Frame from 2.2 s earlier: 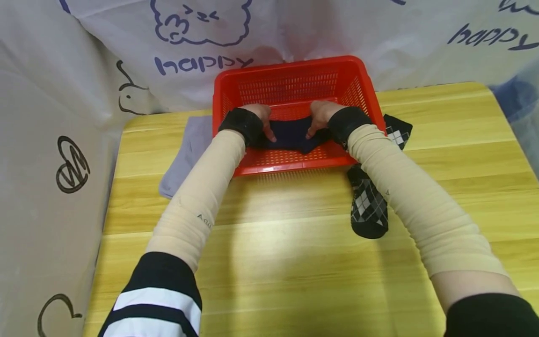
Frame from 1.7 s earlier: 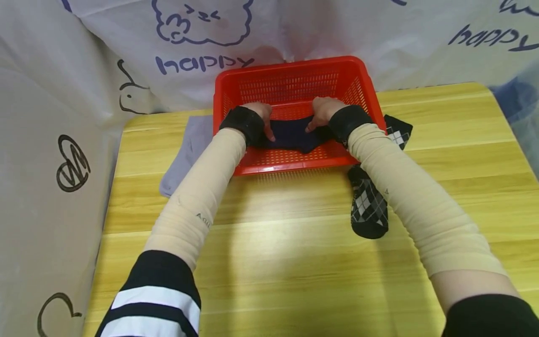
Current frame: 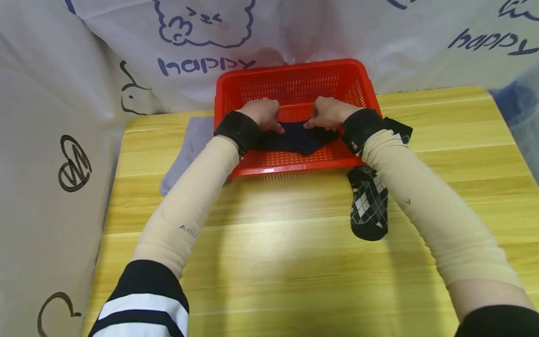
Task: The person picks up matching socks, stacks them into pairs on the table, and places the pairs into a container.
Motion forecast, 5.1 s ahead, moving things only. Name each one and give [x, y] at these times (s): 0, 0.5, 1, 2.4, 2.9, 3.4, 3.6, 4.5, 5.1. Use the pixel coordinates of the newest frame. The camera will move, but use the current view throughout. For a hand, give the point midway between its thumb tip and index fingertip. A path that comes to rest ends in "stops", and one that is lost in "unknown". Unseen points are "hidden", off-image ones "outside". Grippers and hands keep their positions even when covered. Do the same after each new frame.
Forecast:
black argyle sock: [374, 183] [374, 183] [374, 183] [374, 183] [374, 183] [377, 182] [377, 182] [380, 178] [407, 166]
left hand: [277, 130] [300, 113] [309, 167] [297, 198] stops
right hand: [306, 129] [299, 109] [308, 162] [400, 143] [385, 164] [383, 171] [383, 169] [385, 157] [421, 142]

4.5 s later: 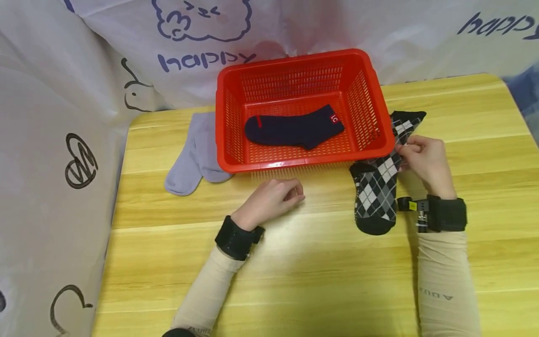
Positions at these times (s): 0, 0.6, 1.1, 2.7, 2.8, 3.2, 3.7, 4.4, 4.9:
black argyle sock: [383, 172] [411, 160] [410, 162] hidden hidden [308, 212] [308, 209] [305, 203] [302, 202]
right hand: [390, 151] [428, 135] [420, 138] [312, 183] [316, 178] [308, 189] [323, 192] [330, 189] [331, 187]

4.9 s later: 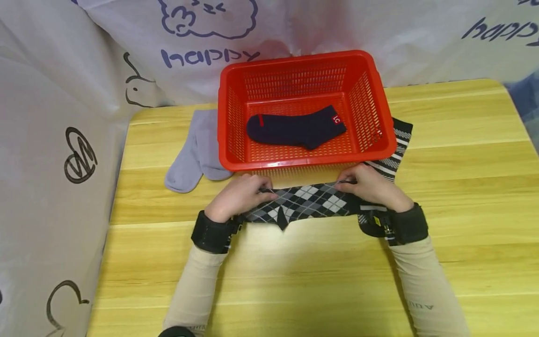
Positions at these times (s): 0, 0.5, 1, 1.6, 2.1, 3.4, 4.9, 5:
black argyle sock: [303, 202] [307, 200] [312, 197] [312, 196] [309, 197] stops
left hand: [271, 196] [271, 188] [274, 183] [285, 201] [280, 206] [282, 207] [271, 203] [271, 203]
right hand: [332, 187] [342, 183] [348, 178] [357, 180] [326, 200] [316, 209] [328, 206] [328, 205]

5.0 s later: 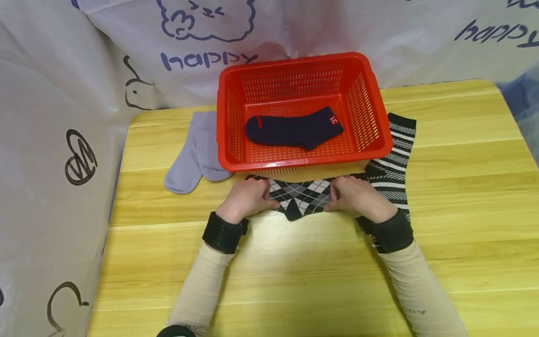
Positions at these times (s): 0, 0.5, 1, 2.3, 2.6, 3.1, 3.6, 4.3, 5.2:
black and white striped sock: [390, 175] [390, 175] [390, 175] [390, 175] [389, 174] [388, 175] [395, 176] [394, 171] [311, 199]
left hand: [270, 203] [270, 204] [275, 201] [290, 203] [290, 203] [290, 203] [290, 203] [305, 204] [308, 190]
right hand: [327, 205] [328, 202] [346, 180] [397, 158] [394, 163] [391, 164] [399, 153] [402, 157] [329, 202]

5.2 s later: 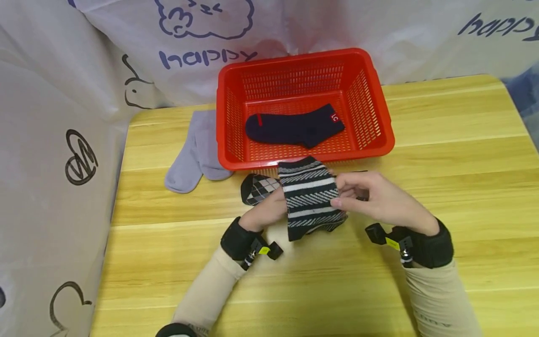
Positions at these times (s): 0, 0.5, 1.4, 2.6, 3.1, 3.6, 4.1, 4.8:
black and white striped sock: [311, 198] [295, 204] [305, 226] [323, 215] [311, 207] [308, 204] [313, 209] [309, 204]
left hand: [309, 189] [294, 192] [315, 212] [295, 218] [282, 207] [271, 199] [273, 203] [264, 192]
right hand: [330, 202] [316, 209] [317, 187] [341, 197] [344, 194] [340, 193] [347, 194] [345, 192]

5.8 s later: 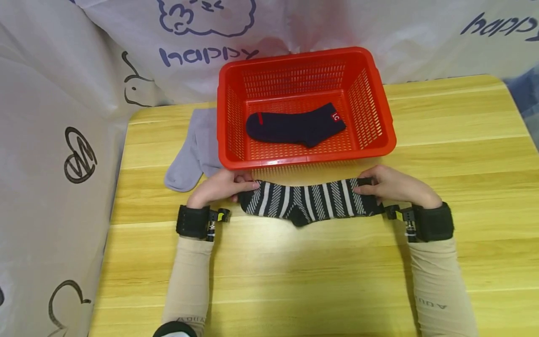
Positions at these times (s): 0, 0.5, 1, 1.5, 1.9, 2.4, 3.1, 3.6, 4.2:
left hand: [256, 183] [247, 185] [252, 184] [251, 185] [251, 186] [274, 205] [290, 190] [287, 191] [285, 190]
right hand: [351, 192] [363, 191] [371, 191] [371, 192] [371, 188] [346, 190] [342, 185] [351, 185] [357, 188]

